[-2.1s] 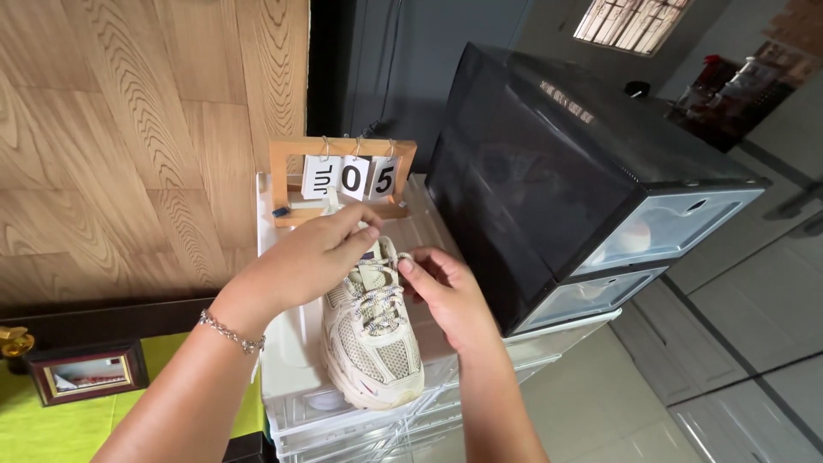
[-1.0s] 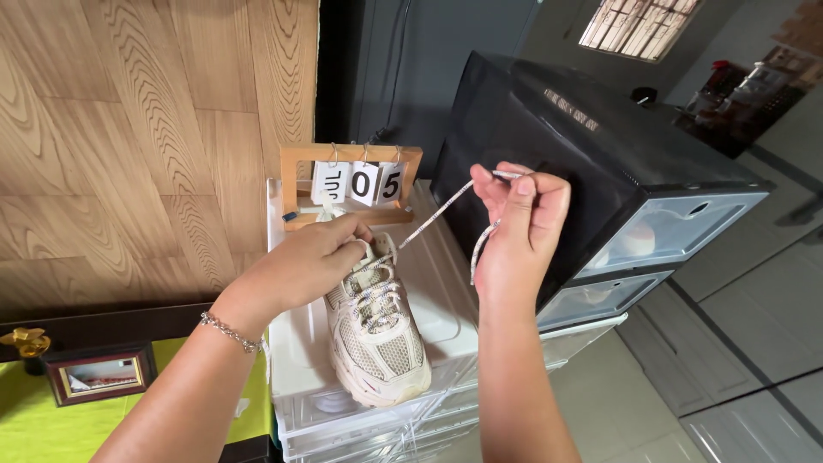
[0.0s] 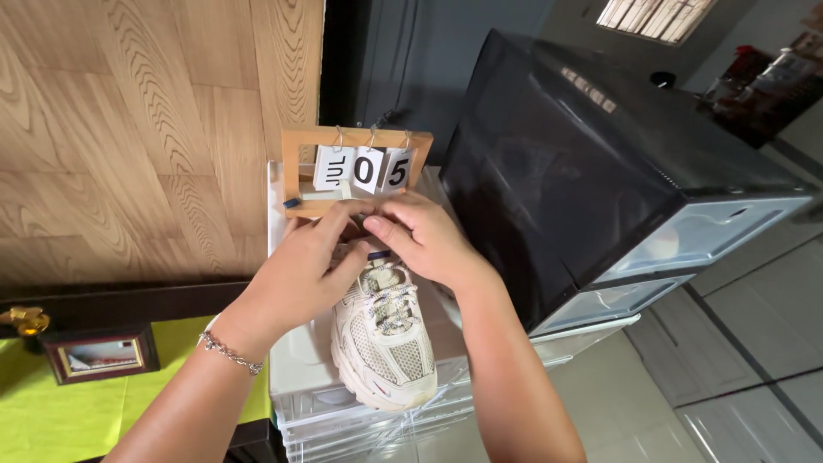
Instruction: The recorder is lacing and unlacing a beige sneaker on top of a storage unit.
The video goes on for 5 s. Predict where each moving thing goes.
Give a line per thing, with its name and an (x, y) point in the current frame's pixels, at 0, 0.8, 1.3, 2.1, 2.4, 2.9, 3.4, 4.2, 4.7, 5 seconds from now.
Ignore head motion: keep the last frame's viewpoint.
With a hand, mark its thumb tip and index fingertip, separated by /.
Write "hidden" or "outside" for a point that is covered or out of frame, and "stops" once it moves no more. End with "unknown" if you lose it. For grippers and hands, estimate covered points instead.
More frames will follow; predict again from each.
beige sneaker: (383, 322) (385, 320) (384, 322) (370, 327) (366, 326) stops
speckled white shoelace: (390, 293) (390, 293) (390, 293) (390, 293) (374, 301) (376, 304) (379, 308) (375, 305) stops
left hand: (364, 252)/(368, 211) (336, 254)/(358, 236) (389, 245)/(372, 218) (380, 252)/(371, 232) (368, 256)/(370, 225) (360, 305)/(384, 238) (373, 306)/(384, 233) (364, 281)/(375, 231) (363, 279)/(372, 223) (360, 276)/(371, 226)
right hand: (369, 223)/(375, 223) (387, 215)/(392, 233) (392, 211)/(391, 227) (387, 234)/(391, 237) (388, 289)/(391, 275) (391, 307)/(402, 294) (388, 309)/(393, 296) (393, 310)/(389, 301) (389, 305)/(379, 290) (395, 313)/(373, 293)

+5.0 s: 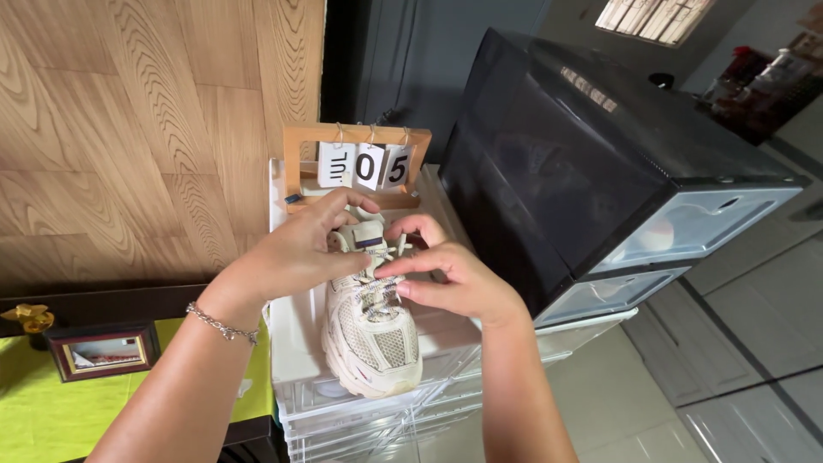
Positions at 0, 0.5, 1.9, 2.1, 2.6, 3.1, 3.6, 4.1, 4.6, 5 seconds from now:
speckled white shoelace: (379, 283) (375, 284) (365, 269) (364, 269) (365, 272) (368, 270) (369, 268) (380, 270) (384, 264) (396, 256)
left hand: (367, 263)/(377, 215) (362, 247)/(380, 217) (340, 256)/(343, 243) (343, 271)/(346, 249) (356, 275)/(350, 256) (354, 269)/(348, 264) (377, 272)/(364, 251) (379, 260)/(372, 250) (386, 254)/(377, 222) (377, 228)/(369, 241)
right hand: (401, 298)/(379, 279) (392, 298)/(380, 282) (391, 251)/(387, 238) (387, 261)/(382, 248) (385, 263)/(385, 251) (391, 262)/(386, 244) (389, 265)/(385, 248) (398, 262)/(395, 246) (400, 259)/(396, 241) (420, 247)/(417, 240)

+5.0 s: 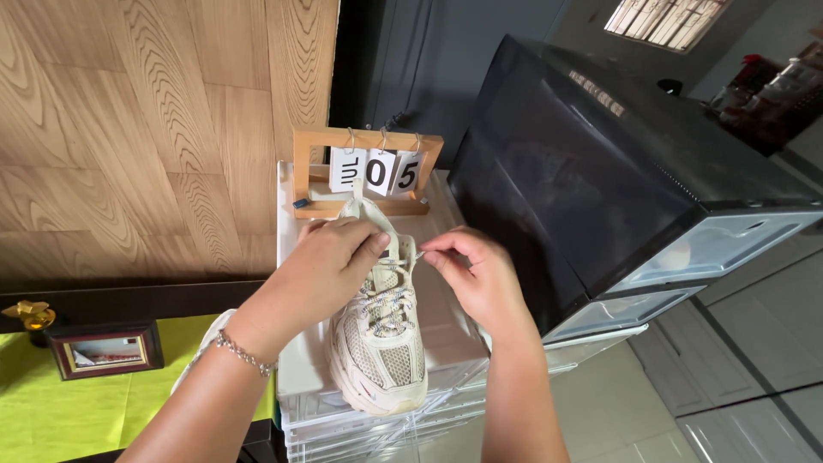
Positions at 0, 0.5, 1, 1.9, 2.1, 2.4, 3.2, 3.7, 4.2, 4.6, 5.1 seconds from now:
beige sneaker: (378, 319) (378, 319) (365, 320) (360, 322) (357, 323) (355, 323) (358, 321) (362, 319) (360, 317) stops
speckled white shoelace: (404, 268) (409, 264) (446, 243) (428, 292) (388, 278) (394, 276) (472, 259) (480, 248) (389, 258) (359, 260) (354, 256)
left hand: (385, 239)/(376, 251) (388, 247)/(373, 253) (357, 248)/(359, 231) (341, 264)/(344, 248) (339, 287)/(351, 249) (330, 276)/(344, 257) (351, 264)/(367, 248) (331, 251)/(351, 245) (350, 277)/(349, 250) (330, 260)/(344, 234) (320, 260)/(333, 240)
right hand: (428, 258)/(425, 250) (441, 254)/(439, 249) (524, 231)/(518, 216) (486, 224)/(484, 218) (382, 250)/(385, 242) (404, 255)/(413, 249) (667, 290)/(633, 289) (623, 251)/(601, 240) (414, 250)/(395, 234) (366, 259)/(363, 247) (355, 249)/(352, 234)

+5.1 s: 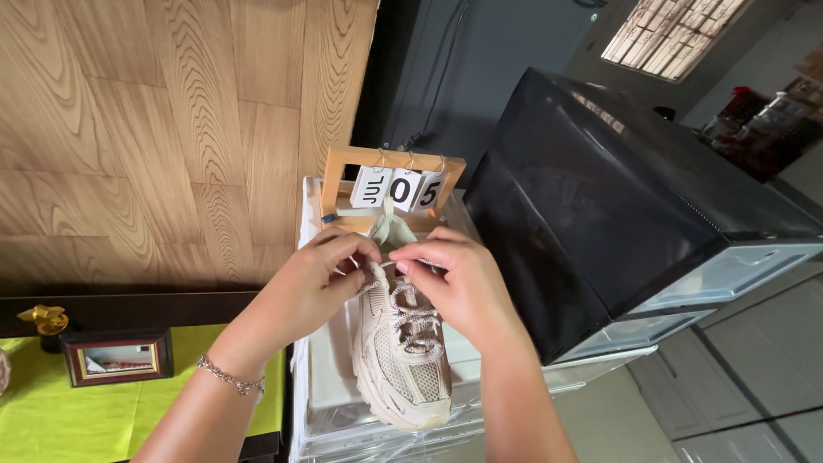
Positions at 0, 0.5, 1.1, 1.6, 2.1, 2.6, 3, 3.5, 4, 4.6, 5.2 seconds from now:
speckled white shoelace: (399, 277) (400, 279) (398, 281) (396, 280) (375, 275) (341, 251) (300, 238) (384, 274) (364, 259) (359, 257) (374, 253)
left hand: (362, 279)/(375, 260) (361, 276)/(372, 259) (361, 274)/(372, 258) (370, 272)/(367, 264) (339, 260)/(342, 257) (231, 213)/(239, 213) (149, 198)/(149, 199) (368, 266)/(364, 251) (335, 251)/(329, 243) (326, 253)/(326, 240) (346, 250)/(367, 236)
right hand: (401, 270)/(397, 256) (396, 272)/(395, 259) (392, 269)/(388, 259) (397, 275)/(390, 257) (397, 283)/(402, 260) (409, 246)/(403, 255) (412, 237)/(403, 253) (420, 246)/(400, 251) (421, 249)/(407, 254) (397, 258)/(395, 240) (388, 250)/(390, 242)

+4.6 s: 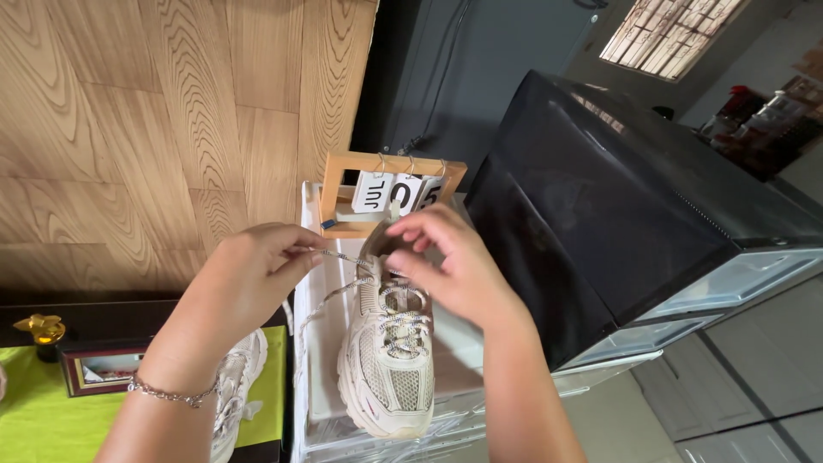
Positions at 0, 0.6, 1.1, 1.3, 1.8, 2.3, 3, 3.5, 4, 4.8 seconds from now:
beige sneaker: (387, 337) (387, 344) (387, 344) (387, 344) (387, 344) (392, 338) (398, 340) (401, 342) stops
speckled white shoelace: (354, 262) (367, 260) (429, 207) (429, 208) (410, 262) (419, 277) (428, 277) (428, 281) (448, 270) (496, 232)
left hand: (319, 259)/(320, 245) (339, 256)/(361, 242) (344, 236)/(354, 246) (331, 229)/(336, 228) (414, 262)/(407, 243) (416, 260)/(415, 264) (430, 267)/(427, 263) (440, 267)/(441, 253) (448, 291)/(443, 262) (451, 294)/(446, 267)
right hand: (392, 264)/(390, 245) (381, 257)/(383, 249) (515, 197)/(509, 193) (535, 201)/(531, 194) (426, 250)/(420, 245) (441, 275)/(433, 262) (442, 272)/(440, 264) (447, 280)/(447, 275) (488, 261)/(489, 263) (549, 230)/(553, 219)

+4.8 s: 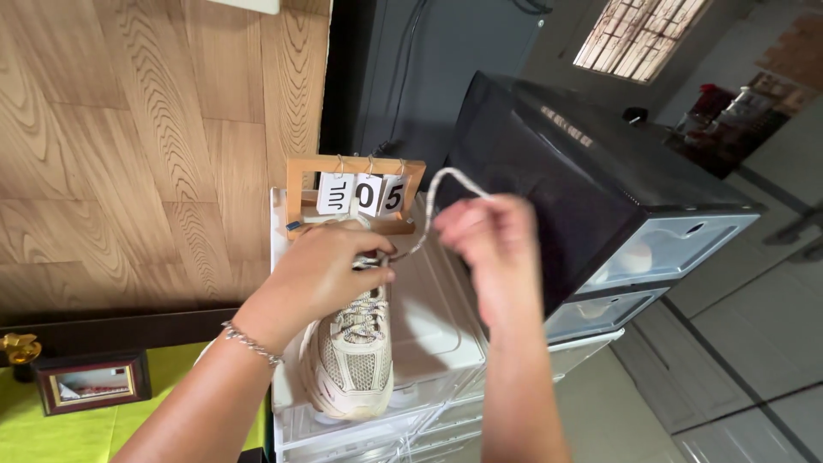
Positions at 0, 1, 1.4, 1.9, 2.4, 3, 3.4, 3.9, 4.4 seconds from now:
speckled white shoelace: (427, 219) (401, 250) (377, 268) (372, 271) (366, 278) (371, 265) (357, 274) (370, 268) (368, 257)
left hand: (390, 278)/(388, 255) (354, 243)/(353, 250) (372, 241)/(362, 232) (364, 250)/(359, 242) (347, 257)/(347, 242) (323, 282)/(319, 249) (343, 265)/(358, 261) (359, 254)/(370, 218) (354, 273)/(348, 247)
right hand: (471, 213)/(477, 204) (425, 239)/(440, 242) (389, 250)/(391, 241) (380, 245)/(385, 244) (385, 244)/(394, 242) (405, 225)/(395, 217) (370, 257)/(363, 240) (355, 259)/(357, 261) (375, 248)/(370, 239)

